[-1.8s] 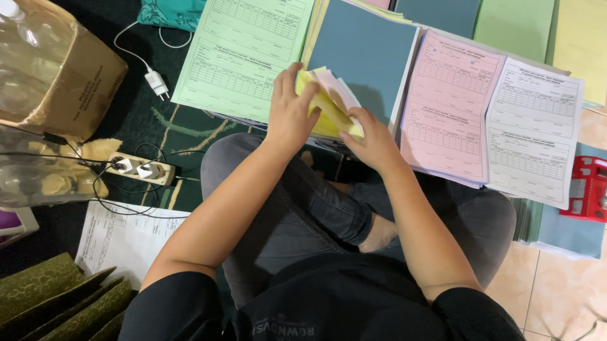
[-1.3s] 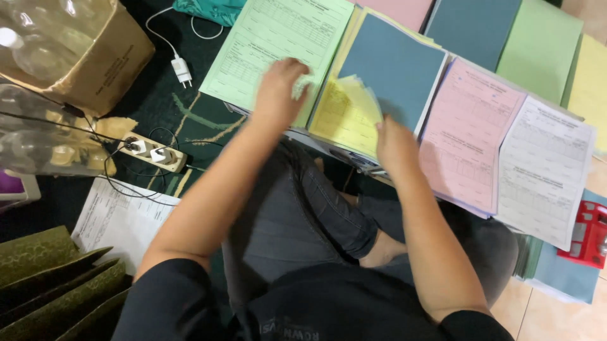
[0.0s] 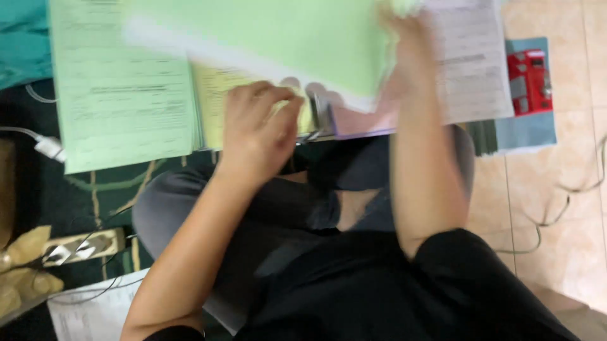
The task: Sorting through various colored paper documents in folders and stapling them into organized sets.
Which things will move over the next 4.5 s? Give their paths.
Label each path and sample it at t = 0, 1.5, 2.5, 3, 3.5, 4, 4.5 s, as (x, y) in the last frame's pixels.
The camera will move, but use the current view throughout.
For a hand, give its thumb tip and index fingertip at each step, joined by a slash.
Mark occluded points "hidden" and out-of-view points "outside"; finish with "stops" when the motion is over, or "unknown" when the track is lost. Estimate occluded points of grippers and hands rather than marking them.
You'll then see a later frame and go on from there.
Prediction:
bundle of colored forms with blue cover sheet: (275, 43) (464, 48) (462, 50) (474, 56) (467, 53) (482, 54) (432, 5)
left hand: (295, 112)/(301, 99) (435, 134)/(425, 122) (431, 129)/(425, 127) (450, 101)/(441, 105) (424, 131)/(437, 118) (454, 100)/(460, 100) (350, 133)/(338, 119)
right hand: (390, 21)/(386, 24) (473, 116)/(454, 99) (471, 114)/(456, 101) (466, 120)/(460, 105) (477, 103)/(470, 98) (468, 120)/(468, 104) (458, 64)/(444, 48)

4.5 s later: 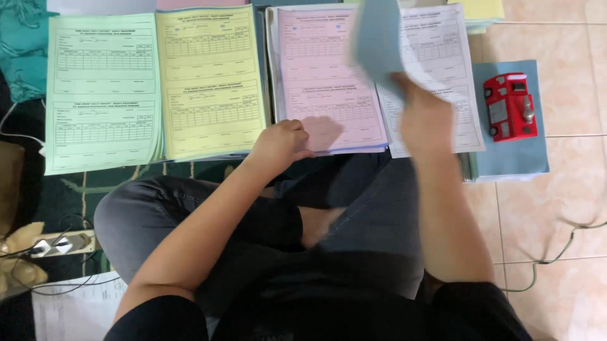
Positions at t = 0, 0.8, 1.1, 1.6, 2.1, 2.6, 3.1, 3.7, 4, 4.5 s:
bundle of colored forms with blue cover sheet: (377, 40) (316, 80) (272, 45) (204, 62) (208, 66) (203, 69) (207, 67) (204, 69) (196, 68) (35, 61)
left hand: (313, 156)/(303, 142) (285, 133)/(284, 129) (201, 153)/(190, 137) (205, 155)/(202, 121) (203, 154)/(200, 128) (203, 153)/(196, 136) (206, 149)/(198, 128) (199, 134)/(191, 136) (183, 124)/(181, 126) (93, 169)/(79, 150)
right hand: (407, 94)/(394, 79) (356, 130)/(363, 127) (300, 76)/(310, 74) (226, 119)/(218, 112) (221, 123)/(229, 119) (210, 133)/(217, 120) (214, 146)/(221, 123) (202, 139)/(222, 124) (217, 127)/(222, 115) (78, 96)/(70, 92)

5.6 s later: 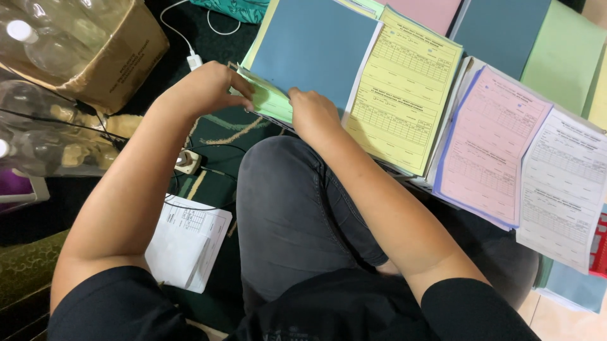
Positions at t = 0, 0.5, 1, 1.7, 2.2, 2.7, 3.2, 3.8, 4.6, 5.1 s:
bundle of colored forms with blue cover sheet: (311, 49) (324, 64) outside (594, 218) (587, 193) (507, 149) (501, 154) (507, 155) (489, 160) (500, 164)
left hand: (251, 108)/(250, 99) (295, 80)/(311, 45) (533, 227)/(537, 226) (556, 252)/(546, 254) (454, 203)/(453, 190) (442, 212)/(436, 198) (443, 207)/(440, 208) (445, 219)/(439, 206) (454, 195)/(450, 190) (462, 199)/(459, 181)
right hand: (296, 106)/(296, 98) (324, 99)/(324, 97) outside (556, 270)/(552, 249) (603, 244)/(599, 237) (500, 207)/(485, 190) (505, 209)/(489, 191) (503, 214)/(486, 197) (491, 207)/(485, 225) (503, 211)/(496, 231)

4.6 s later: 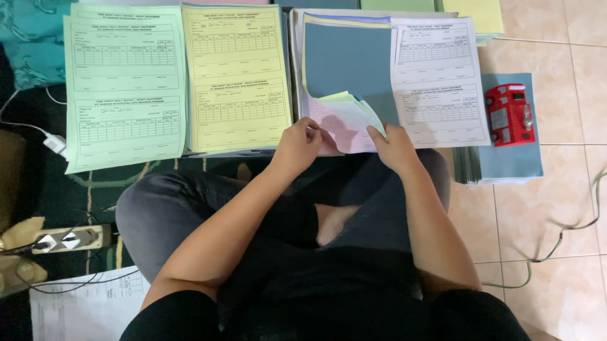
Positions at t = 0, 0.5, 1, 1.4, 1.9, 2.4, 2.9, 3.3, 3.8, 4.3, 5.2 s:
bundle of colored forms with blue cover sheet: (348, 81) (353, 80) (354, 77) (355, 78) (354, 78) (356, 77) (356, 74) (356, 74) (345, 74) (351, 31) (209, 62)
left hand: (318, 134)/(318, 130) (321, 136)/(315, 120) (316, 132)/(318, 121) (317, 132)/(314, 118) (318, 129)/(320, 121) (320, 140)/(329, 137) (316, 145)/(331, 141) (322, 147)/(328, 144) (330, 121)/(330, 118) (206, 151)/(193, 139) (209, 142)/(201, 144)
right hand: (371, 124)/(379, 142) (377, 123)/(383, 144) (379, 122)/(383, 141) (378, 123)/(385, 143) (379, 121)/(382, 139) (378, 121)/(384, 138) (379, 120)/(388, 128) (378, 120)/(387, 127) (353, 143)/(357, 127) (390, 72)/(392, 58) (235, 130)/(227, 117)

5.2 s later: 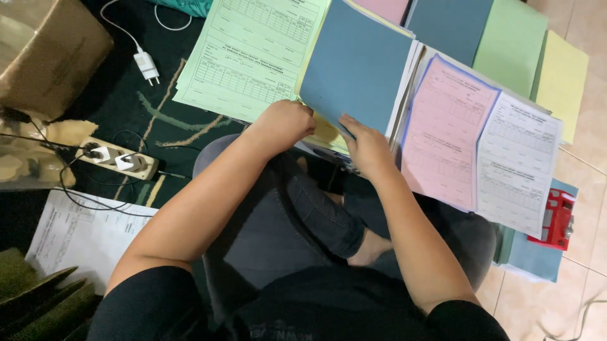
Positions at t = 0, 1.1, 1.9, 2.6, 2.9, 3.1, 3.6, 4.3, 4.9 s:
bundle of colored forms with blue cover sheet: (358, 68) (357, 69) (356, 68) (374, 35) (271, 1) (258, 27) (258, 34) (260, 33) (274, 29)
left hand: (311, 133)/(302, 131) (309, 131)/(308, 130) (310, 135)/(310, 124) (224, 91)/(219, 67) (213, 108)/(207, 88) (209, 99)/(206, 88) (207, 100)/(204, 95) (203, 99)/(201, 91) (194, 72)/(188, 64)
right hand: (346, 134)/(341, 120) (338, 146)/(338, 121) (339, 146)/(338, 122) (390, 83)/(393, 76) (275, 56)/(273, 52) (260, 95)/(256, 90) (235, 104)/(247, 90) (239, 101)/(254, 96) (261, 89)/(262, 85)

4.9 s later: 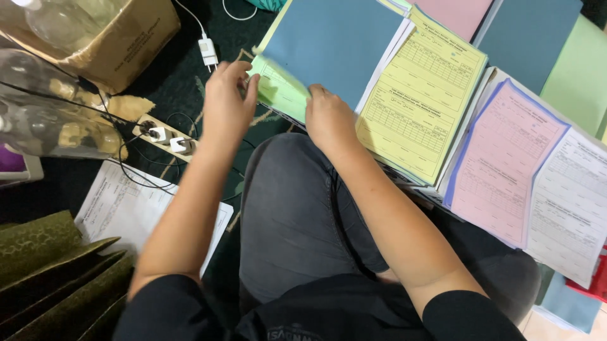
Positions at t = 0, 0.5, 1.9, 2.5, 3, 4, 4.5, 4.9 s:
bundle of colored forms with blue cover sheet: (334, 45) (342, 44) (343, 47) (344, 47) (344, 49) (337, 54) (390, 50) hidden
left hand: (255, 80)/(250, 71) (251, 91)/(242, 81) (258, 98)/(259, 92) (259, 98)/(249, 79) (258, 98)/(249, 77) (274, 97)/(271, 105) (359, 113)/(368, 101) (532, 245)/(541, 242)
right hand: (312, 102)/(313, 97) (318, 94)/(323, 100) (316, 97)/(319, 99) (317, 97)/(319, 100) (317, 97)/(319, 100) (308, 114)/(318, 104) (394, 100)/(390, 97) unknown

